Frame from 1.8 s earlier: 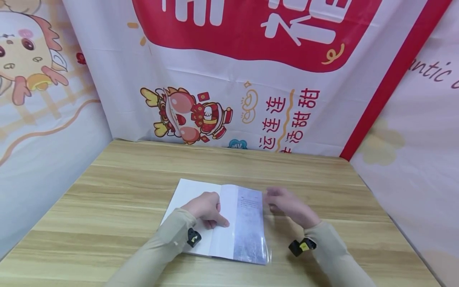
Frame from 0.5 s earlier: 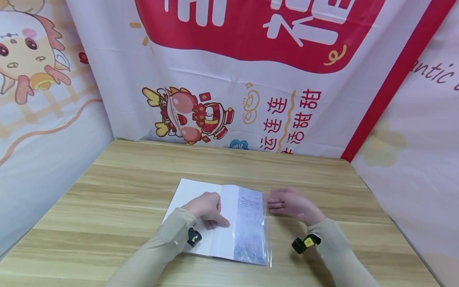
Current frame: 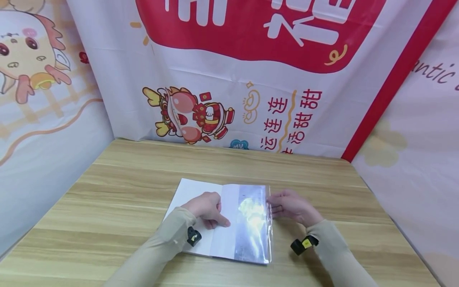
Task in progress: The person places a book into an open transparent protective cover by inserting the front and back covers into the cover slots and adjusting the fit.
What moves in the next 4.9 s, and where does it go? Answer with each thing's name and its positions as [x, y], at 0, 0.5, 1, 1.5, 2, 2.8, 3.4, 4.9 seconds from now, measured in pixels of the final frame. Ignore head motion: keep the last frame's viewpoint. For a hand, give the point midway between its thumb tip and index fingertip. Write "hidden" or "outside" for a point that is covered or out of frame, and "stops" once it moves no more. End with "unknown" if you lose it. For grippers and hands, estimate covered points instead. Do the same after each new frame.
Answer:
transparent plastic book cover: [255, 224] [253, 224] [252, 223] [252, 223] [252, 223] [252, 222] [251, 221] [243, 218]
left hand: [220, 220] [220, 219] [219, 220] [219, 220] [219, 221] [220, 221] [220, 219] [239, 199]
right hand: [262, 202] [259, 201] [258, 202] [259, 201] [259, 201] [260, 204] [261, 202] [253, 190]

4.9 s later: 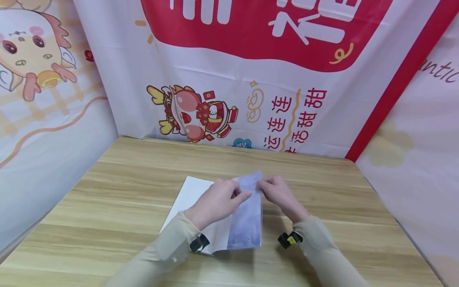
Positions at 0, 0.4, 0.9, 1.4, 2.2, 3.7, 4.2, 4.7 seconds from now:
lavender paperback book: [221, 222] [215, 223] [212, 224] [211, 223] [210, 226] [209, 222] [219, 223] [218, 222]
transparent plastic book cover: [246, 217] [235, 219] [228, 221] [225, 222] [224, 224] [225, 220] [238, 215] [234, 213]
left hand: [242, 197] [240, 197] [235, 201] [234, 201] [231, 201] [230, 196] [237, 194] [230, 195]
right hand: [256, 189] [250, 183] [242, 181] [241, 182] [240, 182] [234, 178] [239, 176] [241, 180]

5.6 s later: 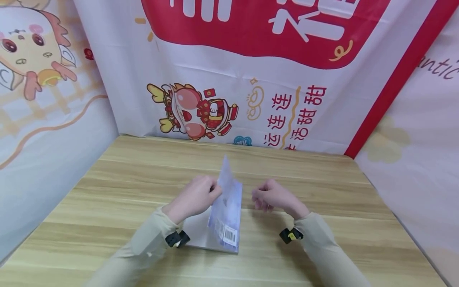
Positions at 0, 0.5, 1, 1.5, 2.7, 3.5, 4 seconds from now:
transparent plastic book cover: [226, 209] [221, 209] [219, 210] [217, 211] [215, 212] [219, 214] [220, 214]
left hand: [212, 193] [204, 195] [198, 199] [195, 200] [192, 203] [196, 208] [196, 210]
right hand: [250, 198] [248, 199] [248, 199] [246, 202] [242, 208] stops

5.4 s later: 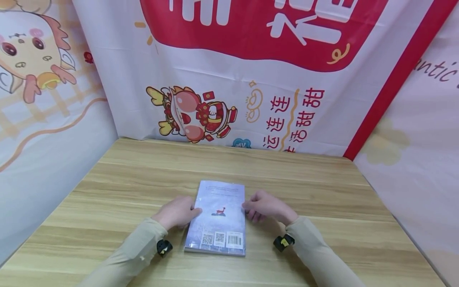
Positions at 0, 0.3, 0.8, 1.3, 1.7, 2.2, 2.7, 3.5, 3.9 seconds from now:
left hand: [195, 215] [194, 216] [199, 205] [199, 203] [199, 205] [198, 206] [198, 206] stops
right hand: [241, 210] [243, 205] [250, 197] [249, 197] stops

